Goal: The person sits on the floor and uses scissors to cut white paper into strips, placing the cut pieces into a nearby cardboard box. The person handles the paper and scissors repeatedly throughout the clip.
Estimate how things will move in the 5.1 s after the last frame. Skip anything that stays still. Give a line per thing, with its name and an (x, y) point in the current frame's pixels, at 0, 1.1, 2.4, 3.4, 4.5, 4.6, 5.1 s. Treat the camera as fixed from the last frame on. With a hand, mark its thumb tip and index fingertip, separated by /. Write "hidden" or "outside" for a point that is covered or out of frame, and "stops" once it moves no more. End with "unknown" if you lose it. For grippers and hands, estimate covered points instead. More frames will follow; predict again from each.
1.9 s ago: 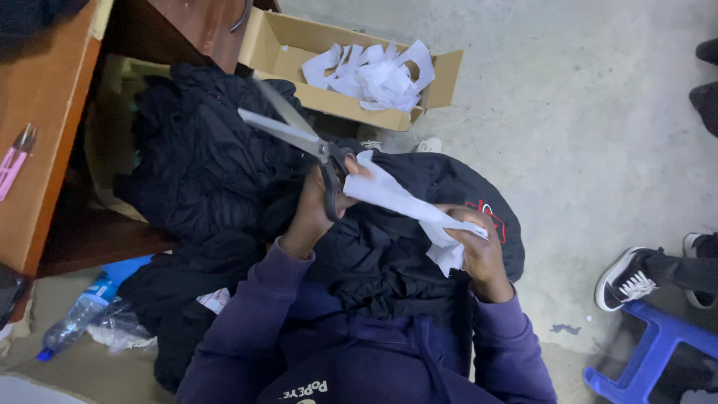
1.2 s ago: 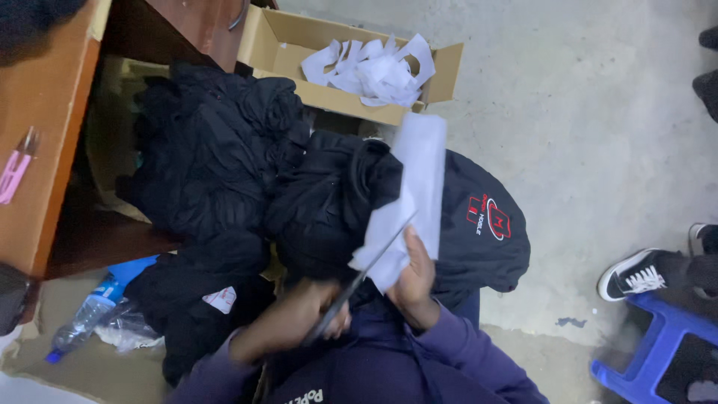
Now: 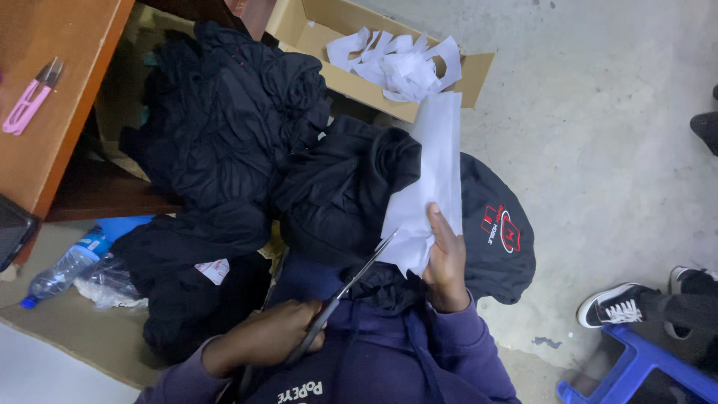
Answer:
large black-handled scissors: (340, 296) (366, 258) (367, 247) (357, 276) (336, 276) (333, 282) (358, 270)
black embroidered shirt: (353, 202) (353, 193) (363, 201) (364, 202) (367, 199) (367, 201) (372, 204)
white backing paper sheet: (430, 191) (430, 202) (439, 232) (426, 258) (443, 267) (440, 270) (444, 274)
left hand: (320, 344)/(315, 341) (356, 303)/(345, 293) (333, 283)/(329, 271) (332, 323)/(324, 311) (297, 312)/(301, 297) (290, 322)/(297, 307) (319, 310)/(321, 297)
right hand: (427, 230)/(430, 212) (413, 237)/(407, 224) (470, 227)/(457, 226) (412, 270)/(414, 254) (435, 269)/(439, 257) (440, 257)/(444, 260) (426, 269)/(423, 272)

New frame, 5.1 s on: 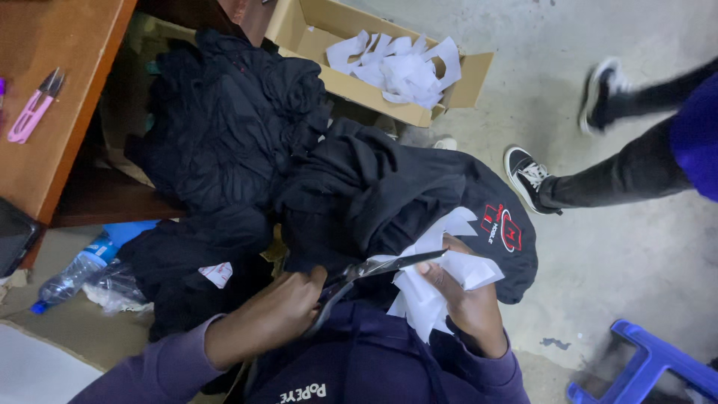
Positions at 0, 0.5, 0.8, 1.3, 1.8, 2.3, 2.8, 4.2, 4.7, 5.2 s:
large black-handled scissors: (355, 272) (369, 268) (366, 249) (456, 137) (376, 197) (386, 189) (448, 250) (374, 263) (347, 274) (339, 275)
black embroidered shirt: (365, 204) (363, 196) (360, 202) (387, 192) (372, 169) (366, 181) (378, 189) (376, 196) (394, 200) (342, 205)
white backing paper sheet: (438, 273) (419, 271) (433, 254) (414, 261) (427, 242) (447, 243) (445, 241) (443, 262) (459, 271) (418, 263)
left hand: (317, 312)/(319, 298) (345, 306)/(335, 298) (341, 279)/(329, 275) (438, 163)/(432, 160) (395, 222)/(388, 201) (395, 216)/(387, 202) (420, 265)/(426, 238) (344, 295)/(339, 289) (308, 298)/(313, 286) (306, 326)/(310, 306)
right hand: (419, 269)/(417, 272) (412, 273)/(408, 267) (413, 256)/(421, 251) (393, 239)/(393, 237) (412, 228)/(417, 222) (439, 228)/(449, 226) (434, 254)/(420, 237) (442, 254)/(429, 251) (445, 258)/(445, 244) (414, 257)/(409, 260)

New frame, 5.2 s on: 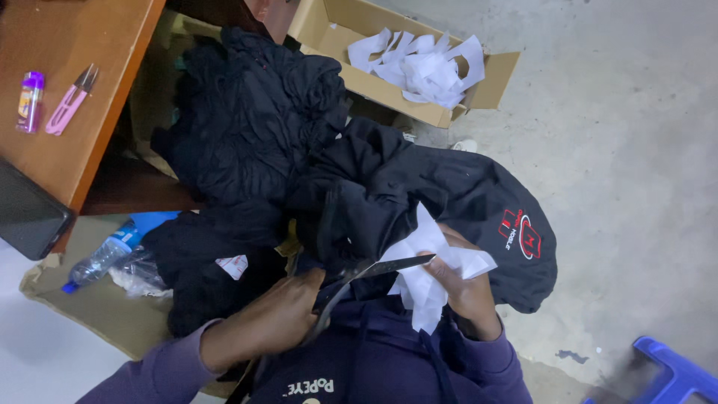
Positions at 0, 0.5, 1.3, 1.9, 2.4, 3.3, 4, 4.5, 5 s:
large black-handled scissors: (351, 274) (360, 271) (382, 189) (204, 269) (304, 198) (331, 219) (374, 222) (347, 185) (340, 183)
black embroidered shirt: (357, 208) (349, 200) (350, 192) (262, 253) (209, 268) stops
white backing paper sheet: (432, 267) (426, 277) (425, 255) (450, 243) (447, 150) (349, 41) stops
black embroidered shirt: (496, 224) (496, 224) (496, 224) (496, 224) (496, 224) (496, 224) (420, 225) (409, 231) (406, 201)
left hand: (317, 322)/(322, 302) (327, 319)/(326, 299) (383, 230)/(366, 214) (204, 299)/(216, 267) (315, 234)/(307, 231) (343, 268)/(337, 256) (394, 286)/(390, 276) (391, 255)/(379, 228) (373, 257)/(371, 235)
right hand: (428, 260)/(423, 263) (415, 269)/(409, 262) (412, 240)/(414, 221) (454, 224)/(446, 224) (451, 134)/(452, 126) (436, 150)/(428, 134) (506, 218)/(513, 208) (430, 277)/(427, 276) (447, 264)/(451, 259)

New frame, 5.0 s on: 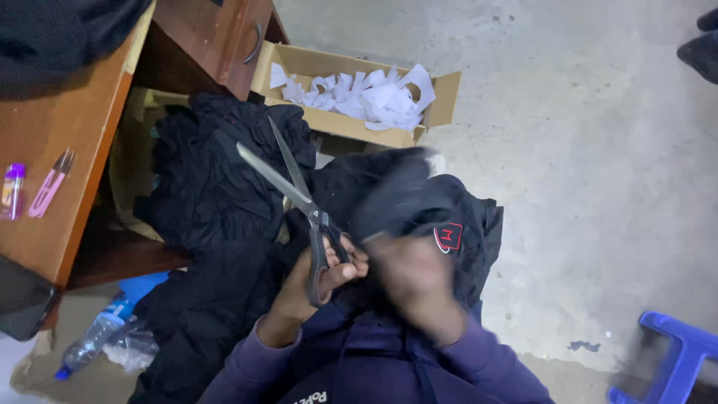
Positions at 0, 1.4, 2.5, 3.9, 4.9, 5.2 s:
large black-handled scissors: (314, 213) (305, 175) (350, 183) (377, 301) (389, 279) (396, 271)
black embroidered shirt: (376, 219) (353, 238) (376, 246) (368, 215) (356, 206) (343, 204)
white backing paper sheet: hidden (404, 201) (415, 206) (445, 194) (432, 197) (426, 201)
left hand: (355, 275)/(351, 255) (334, 197)/(327, 194) (378, 222)/(377, 200) (358, 345)/(350, 359) (383, 325)/(375, 321) (392, 315)/(381, 309)
right hand: (423, 269)/(427, 264) (455, 213)/(452, 215) (440, 269)/(463, 248) (459, 198)/(447, 196) (439, 218)/(429, 224) (430, 230)/(421, 233)

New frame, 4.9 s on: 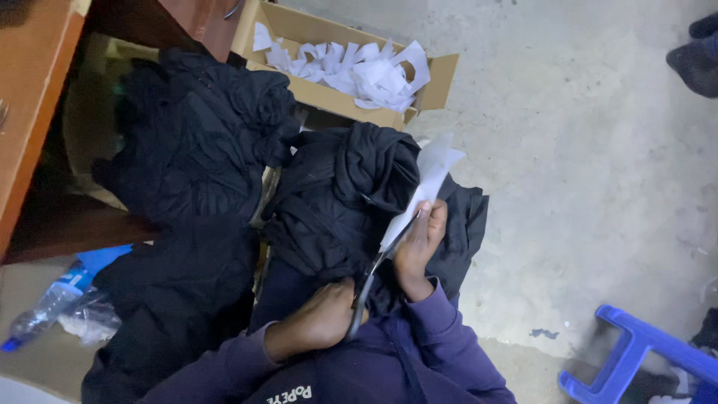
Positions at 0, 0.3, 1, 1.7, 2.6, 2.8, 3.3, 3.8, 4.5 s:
large black-handled scissors: (371, 269) (379, 261) (380, 237) (336, 265) (354, 256) (355, 252) (361, 255) (362, 255) (328, 267)
white backing paper sheet: (424, 189) (417, 192) (411, 199) (452, 221) (434, 218) (437, 218) (426, 231) (407, 244) (445, 249)
left hand: (363, 316)/(355, 311) (373, 306)/(362, 299) (374, 276)/(365, 277) (301, 295)/(303, 284) (325, 294)/(322, 280) (317, 290)/(321, 280) (332, 295)/(327, 288) (348, 300)/(336, 286) (285, 290)/(290, 284)
right hand: (429, 211)/(419, 217) (419, 223)/(409, 225) (414, 236)/(406, 233) (435, 230)/(436, 203) (418, 239)/(443, 265) (418, 240)/(437, 261) (402, 251)/(410, 221) (384, 264)/(389, 250) (452, 253)/(441, 243)

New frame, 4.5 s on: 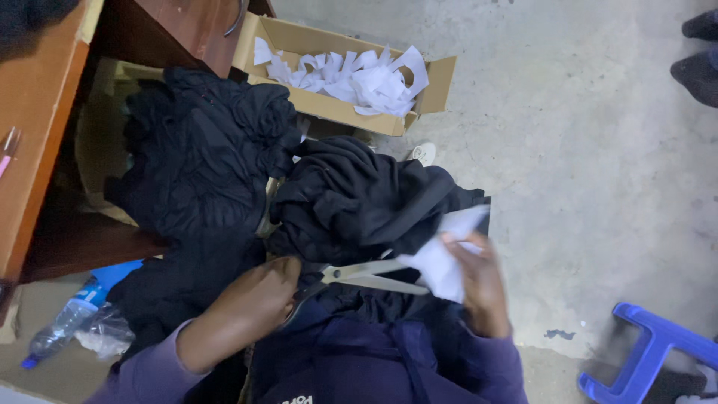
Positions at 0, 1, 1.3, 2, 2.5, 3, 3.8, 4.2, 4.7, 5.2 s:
large black-handled scissors: (331, 275) (372, 269) (380, 269) (353, 268) (346, 289) (358, 279) (344, 272) (377, 160) (88, 335) (202, 254)
black embroidered shirt: (359, 208) (355, 206) (352, 206) (357, 204) (344, 211) (344, 209) (329, 209) (323, 201) (215, 237) (200, 352)
white backing paper sheet: (447, 252) (452, 227) (445, 238) (431, 260) (425, 257) (417, 267) (358, 263) (381, 249) (407, 265) hidden
left hand: (289, 299)/(293, 293) (346, 313)/(339, 301) (358, 314)/(348, 303) (313, 290)/(318, 287) (316, 334)/(312, 325) (334, 326)/(323, 317) (331, 320)/(324, 326) (376, 210)/(355, 187) (115, 375)/(115, 326) (222, 309)/(221, 298)
right hand: (453, 257)/(443, 247) (442, 250)/(432, 247) (429, 260)/(421, 258) (466, 234)/(425, 226) (426, 255)/(418, 236) (413, 271)/(409, 269) (366, 278)/(354, 265) (383, 250)/(383, 237) (437, 227)/(412, 249) (408, 266)/(400, 263)

